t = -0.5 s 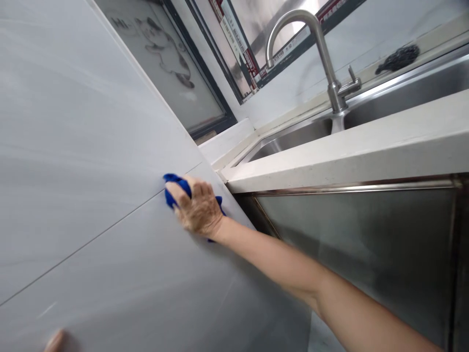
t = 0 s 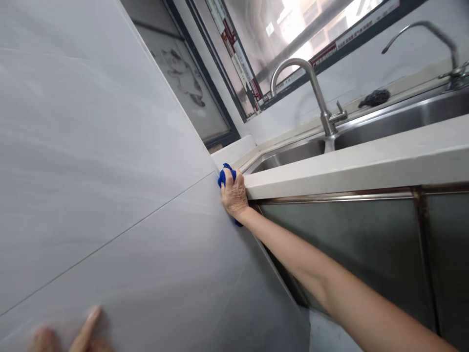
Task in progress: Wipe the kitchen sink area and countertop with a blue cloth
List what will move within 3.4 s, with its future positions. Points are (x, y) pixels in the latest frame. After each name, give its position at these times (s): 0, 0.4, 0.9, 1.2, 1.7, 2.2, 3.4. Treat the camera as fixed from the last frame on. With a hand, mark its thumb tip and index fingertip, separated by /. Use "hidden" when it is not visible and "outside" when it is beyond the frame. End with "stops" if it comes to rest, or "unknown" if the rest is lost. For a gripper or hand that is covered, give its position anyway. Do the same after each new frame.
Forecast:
blue cloth: (227, 180) (212, 160) (170, 152) (69, 182) (28, 324) outside outside
right hand: (223, 184)/(223, 170) (206, 158)/(206, 143) (158, 152)/(154, 127) (48, 195)/outside outside outside outside

